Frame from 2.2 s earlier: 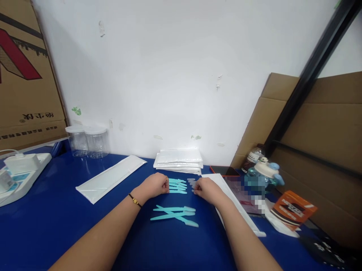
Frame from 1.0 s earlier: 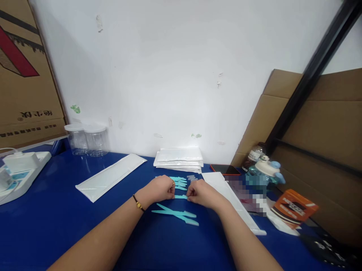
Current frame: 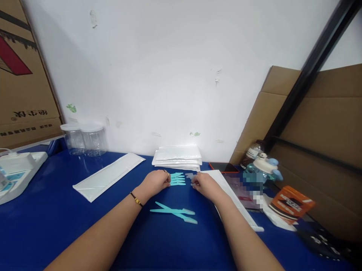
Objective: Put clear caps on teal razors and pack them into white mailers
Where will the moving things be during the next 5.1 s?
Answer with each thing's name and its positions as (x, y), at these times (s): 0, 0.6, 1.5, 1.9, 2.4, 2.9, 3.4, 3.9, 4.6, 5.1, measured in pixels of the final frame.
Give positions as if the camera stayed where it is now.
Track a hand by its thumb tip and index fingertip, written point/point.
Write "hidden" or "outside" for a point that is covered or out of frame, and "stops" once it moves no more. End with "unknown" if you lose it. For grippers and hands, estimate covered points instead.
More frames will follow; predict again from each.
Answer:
teal razor: (171, 211) (177, 194) (174, 183) hidden hidden hidden hidden hidden hidden hidden
teal razor: (176, 214) (176, 214) (176, 214) (178, 210) (177, 198) (171, 188) (173, 188) (173, 190) (176, 197) (176, 195)
clear razor cap: hidden hidden hidden hidden hidden (193, 183) (193, 188) (189, 192) (184, 197) (186, 196)
left hand: (169, 185)/(169, 185) (173, 196)/(175, 194) (170, 185)/(170, 187) (175, 215)/(176, 209) (172, 198)/(173, 199) (167, 190)/(167, 190) (170, 190)/(169, 188) (168, 191)/(168, 191) (172, 199)/(172, 199) (172, 195)/(172, 196)
right hand: (196, 187)/(193, 187) (187, 195)/(184, 194) (196, 185)/(193, 184) (192, 217)/(189, 213) (187, 199)/(185, 198) (197, 184)/(195, 184) (199, 190)/(196, 189) (197, 194)/(193, 194) (188, 199)/(184, 198) (189, 194)/(186, 196)

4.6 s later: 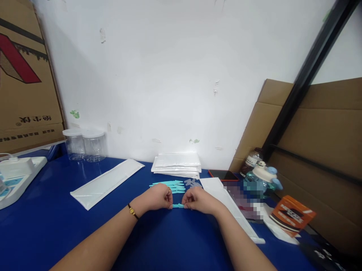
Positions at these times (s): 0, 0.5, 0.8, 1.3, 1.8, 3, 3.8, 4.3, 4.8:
teal razor: (175, 205) (175, 203) (173, 193) (172, 191) (175, 193) (171, 213) stops
teal razor: hidden hidden hidden hidden hidden hidden (173, 189) (174, 193) (171, 206)
clear razor cap: (183, 205) (185, 205) (187, 192) (186, 189) (182, 192) (186, 217) stops
left hand: (171, 208)/(171, 208) (171, 203)/(171, 204) (168, 195)/(169, 196) (167, 193)/(167, 194) (172, 194)/(171, 195) (167, 192)/(165, 191) (166, 188)/(166, 191) (169, 191)/(169, 194) (169, 195)/(168, 194)
right hand: (187, 207)/(183, 207) (188, 203)/(185, 204) (188, 193)/(187, 193) (188, 192)/(191, 188) (184, 193)/(186, 189) (195, 191)/(196, 191) (194, 190)/(192, 191) (189, 195)/(188, 195) (199, 189)/(197, 189)

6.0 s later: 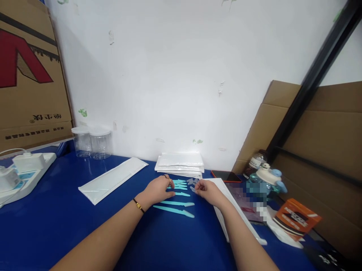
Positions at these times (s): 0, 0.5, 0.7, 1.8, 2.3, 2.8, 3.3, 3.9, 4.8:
teal razor: (176, 194) (176, 194) (176, 193) (175, 202) stops
teal razor: hidden hidden hidden (173, 188) (174, 188) (176, 191) (174, 198) stops
clear razor cap: (193, 189) (191, 195) (190, 195) (189, 205) (189, 205) (189, 205) hidden hidden hidden
right hand: (197, 192)/(197, 191) (195, 196)/(195, 196) (195, 195)/(194, 196) (198, 191)/(198, 191) (196, 190)/(194, 190) (191, 193)/(190, 193) (202, 186)/(200, 186) (194, 193)/(194, 193) (196, 191)/(196, 192)

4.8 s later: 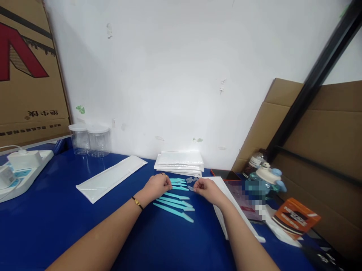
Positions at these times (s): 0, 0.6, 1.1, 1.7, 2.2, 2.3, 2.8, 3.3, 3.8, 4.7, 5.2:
teal razor: hidden hidden hidden hidden hidden hidden (173, 183) (170, 178) (174, 180) (173, 193) (173, 193)
left hand: (171, 188)/(169, 189) (172, 190)/(170, 192) (172, 194)/(169, 193) (166, 185)/(166, 184) (166, 184)/(166, 183) (166, 185)/(166, 183) (167, 183)/(167, 183) (171, 180)/(169, 180) (174, 182)/(171, 183) (169, 186)/(169, 182) (169, 182)/(166, 186)
right hand: (195, 190)/(195, 190) (189, 193)/(189, 194) (202, 178)/(191, 170) (203, 181)/(199, 178) (206, 174)/(194, 163) (206, 175)/(196, 164) (201, 183)/(200, 186) (198, 179)/(196, 179) (194, 180)/(192, 181) (196, 186)/(191, 183) (194, 184)/(193, 187)

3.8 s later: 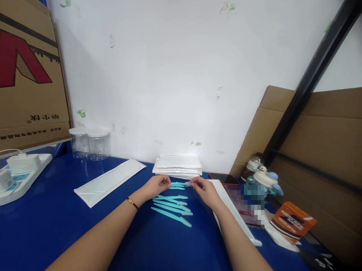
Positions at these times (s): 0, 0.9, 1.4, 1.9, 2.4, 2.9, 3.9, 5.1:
teal razor: (173, 184) (172, 197) (172, 197) (172, 197) (172, 197) (172, 197) hidden hidden
teal razor: hidden (171, 187) (172, 187) (171, 187) (171, 186) (172, 186) (172, 196) hidden
left hand: (172, 186)/(170, 187) (167, 190)/(168, 186) (167, 186)/(164, 190) (165, 185)/(164, 190) (165, 183)/(165, 188) (166, 184)/(167, 189) (168, 190)/(170, 189) (165, 188)/(164, 190)
right hand: (193, 184)/(191, 185) (194, 190)/(189, 187) (193, 188)/(191, 191) (192, 191)/(191, 193) (192, 186)/(191, 184) (189, 184)/(189, 186) (203, 187)/(194, 182) (191, 193)/(191, 193)

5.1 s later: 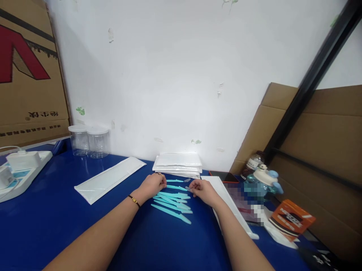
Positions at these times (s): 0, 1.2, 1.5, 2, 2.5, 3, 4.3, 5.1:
teal razor: (171, 181) (171, 182) (170, 184) (170, 184) (170, 182) (171, 183) (171, 189) hidden
clear razor cap: (187, 180) (189, 182) (191, 186) (190, 183) (189, 184) (188, 183) hidden hidden
left hand: (165, 186)/(164, 187) (165, 184)/(166, 183) (164, 183)/(163, 186) (164, 181)/(163, 185) (165, 179)/(163, 184) (165, 179)/(163, 184) (173, 196)/(172, 187) (176, 201)/(176, 197)
right hand: (191, 190)/(190, 190) (193, 186)/(188, 182) (193, 187)/(193, 188) (192, 184)/(191, 183) (192, 185)/(192, 183) (191, 181)/(191, 182) (185, 194)/(184, 188) (182, 202)/(178, 196)

